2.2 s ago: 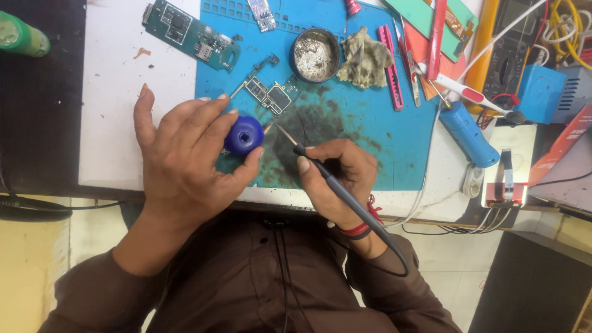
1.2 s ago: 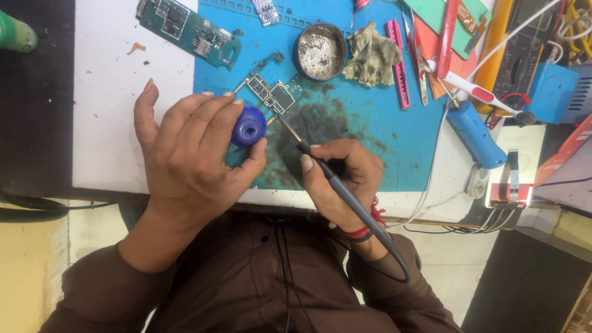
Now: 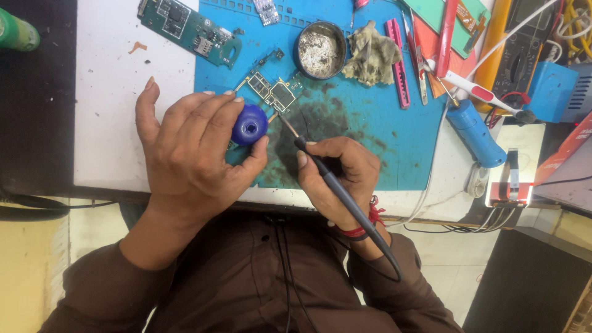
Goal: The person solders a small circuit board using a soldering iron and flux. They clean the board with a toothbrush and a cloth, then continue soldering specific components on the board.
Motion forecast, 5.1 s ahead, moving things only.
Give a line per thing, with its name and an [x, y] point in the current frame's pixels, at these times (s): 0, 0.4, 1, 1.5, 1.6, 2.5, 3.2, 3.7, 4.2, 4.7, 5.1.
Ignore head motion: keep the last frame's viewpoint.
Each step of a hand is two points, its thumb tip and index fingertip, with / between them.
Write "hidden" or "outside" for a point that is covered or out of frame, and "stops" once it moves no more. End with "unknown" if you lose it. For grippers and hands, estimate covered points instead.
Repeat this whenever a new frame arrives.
right hand: [303, 153]/[311, 147] [301, 154]/[311, 148] [299, 150]/[309, 143] [296, 148]/[307, 141] [295, 148]/[306, 141] [305, 153]/[314, 149] [299, 148]/[310, 143] [297, 146]/[308, 139] [299, 158]/[308, 149] [295, 155]/[307, 144] [290, 155]/[302, 143]

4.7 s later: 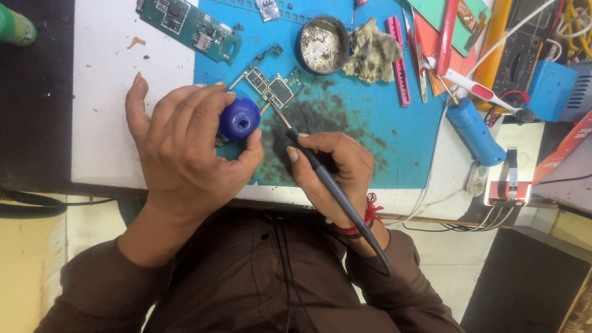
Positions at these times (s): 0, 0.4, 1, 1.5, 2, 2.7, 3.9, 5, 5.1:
right hand: [293, 151]/[305, 140] [288, 152]/[300, 140] [286, 155]/[296, 142] [288, 152]/[300, 139] [288, 152]/[300, 139] [287, 151]/[299, 139] [291, 151]/[302, 140] [299, 133]/[311, 122] [301, 136]/[313, 127]

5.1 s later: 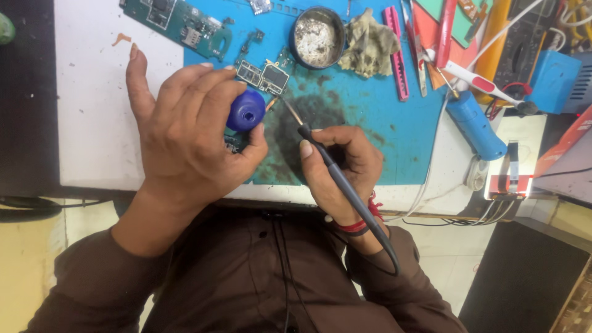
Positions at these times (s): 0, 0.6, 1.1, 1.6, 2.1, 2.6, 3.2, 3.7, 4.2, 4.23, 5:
grey soldering iron: [334, 170] [338, 178] [328, 170] [327, 170] [325, 170] [326, 166] [326, 165] [328, 172] [332, 183] [322, 184] [302, 226]
blue desoldering wick spool: [246, 110] [245, 110] [246, 110] [250, 114] [250, 114] [251, 115] [251, 114] [250, 118] [217, 98] [212, 98] [196, 121]
small green circuit board: [263, 78] [264, 78] [265, 78] [265, 78] [265, 78] [264, 76] [264, 74] [262, 75] [262, 85] [262, 85] [266, 124]
left hand: [252, 121]/[237, 96] [251, 119]/[236, 96] [251, 118]/[236, 97] [256, 123]/[239, 98] [257, 125]/[239, 99] [256, 124]/[239, 99] [257, 123]/[240, 98] [256, 125]/[239, 101] [232, 115]/[207, 76] [225, 116]/[199, 74] [211, 143]/[181, 98]
right hand: [301, 131]/[313, 122] [305, 142]/[317, 131] [302, 143]/[312, 136] [298, 139]/[308, 131] [291, 132]/[302, 123] [295, 135]/[305, 123] [299, 141]/[308, 129] [293, 130]/[305, 119] [287, 124]/[298, 103] [276, 134]/[289, 109] [273, 204]/[277, 191]

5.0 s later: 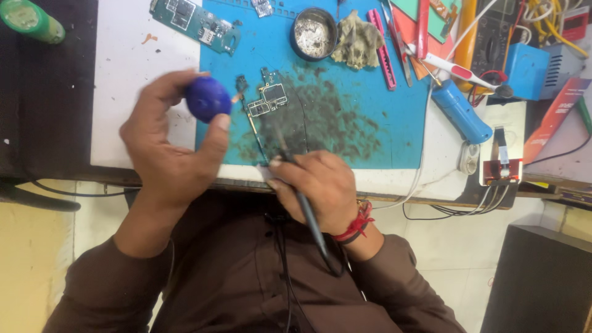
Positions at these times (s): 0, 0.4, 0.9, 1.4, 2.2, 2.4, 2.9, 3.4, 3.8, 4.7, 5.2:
grey soldering iron: [302, 196] [337, 171] [338, 166] [336, 163] [328, 161] [326, 160] [324, 157] stops
blue desoldering wick spool: [208, 99] [253, 111] [254, 104] [256, 107] [255, 109] [256, 109] [258, 111] [261, 116] stops
small green circuit board: [266, 104] [272, 96] [269, 89] [268, 89] [270, 92] stops
left hand: [221, 118]/[196, 79] [261, 119]/[260, 93] [264, 133]/[246, 82] [267, 116]/[254, 85] [263, 119]/[251, 90] [262, 119]/[250, 90] [267, 122]/[254, 95] [274, 126]/[257, 97] [287, 136]/[261, 87] [291, 143]/[262, 87] [291, 142]/[261, 87]
right hand: [275, 178]/[278, 164] [315, 146]/[322, 133] [310, 141]/[321, 129] [309, 139]/[318, 130] [301, 139]/[310, 128] [301, 138]/[309, 128] [296, 132]/[307, 122] [297, 135]/[307, 126] [298, 137]/[307, 127] [297, 134]/[305, 123] [296, 135]/[304, 123]

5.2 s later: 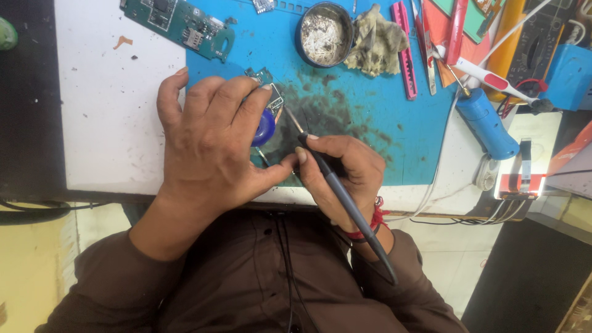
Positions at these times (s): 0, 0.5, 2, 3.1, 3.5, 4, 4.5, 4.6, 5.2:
blue desoldering wick spool: [263, 128] [261, 130] [261, 130] [248, 121] [255, 123] [256, 128] [264, 140] stops
left hand: [296, 156]/[262, 93] [295, 157]/[263, 92] [296, 160]/[263, 93] [259, 133]/[242, 104] [259, 133]/[248, 102] [261, 139]/[248, 107] [291, 173]/[269, 92] [295, 180]/[269, 90] [297, 177]/[268, 88]
right hand: [302, 150]/[312, 138] [294, 155]/[302, 139] [296, 156]/[304, 142] [303, 147]/[317, 136] [289, 145]/[302, 133] [294, 154]/[306, 144] stops

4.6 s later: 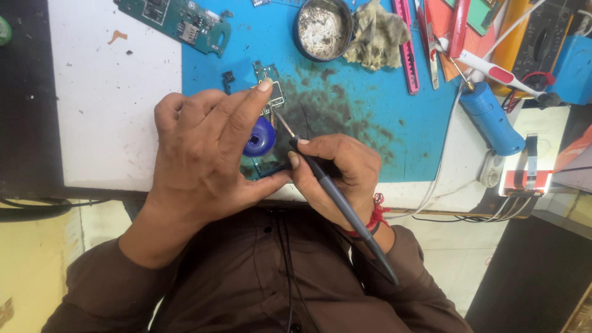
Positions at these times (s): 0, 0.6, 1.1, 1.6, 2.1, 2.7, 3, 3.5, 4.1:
grey soldering iron: [326, 182] [326, 182] [327, 182] [327, 183] [332, 186] [327, 181] [327, 181] [331, 186] [356, 182]
left hand: [292, 177]/[263, 85] [294, 174]/[262, 83] [293, 177]/[263, 85] [293, 176]/[263, 84] [294, 175]/[263, 84] [294, 175]/[263, 84] [293, 174]/[263, 85] [294, 176]/[262, 85] [288, 169]/[254, 94]
right hand: [289, 149]/[299, 139] [291, 151]/[300, 140] [290, 150]/[300, 139] [292, 153]/[302, 142] [296, 150]/[308, 143] [293, 154]/[305, 142] [296, 155]/[308, 144] [300, 155]/[311, 148] [326, 144]/[340, 136]

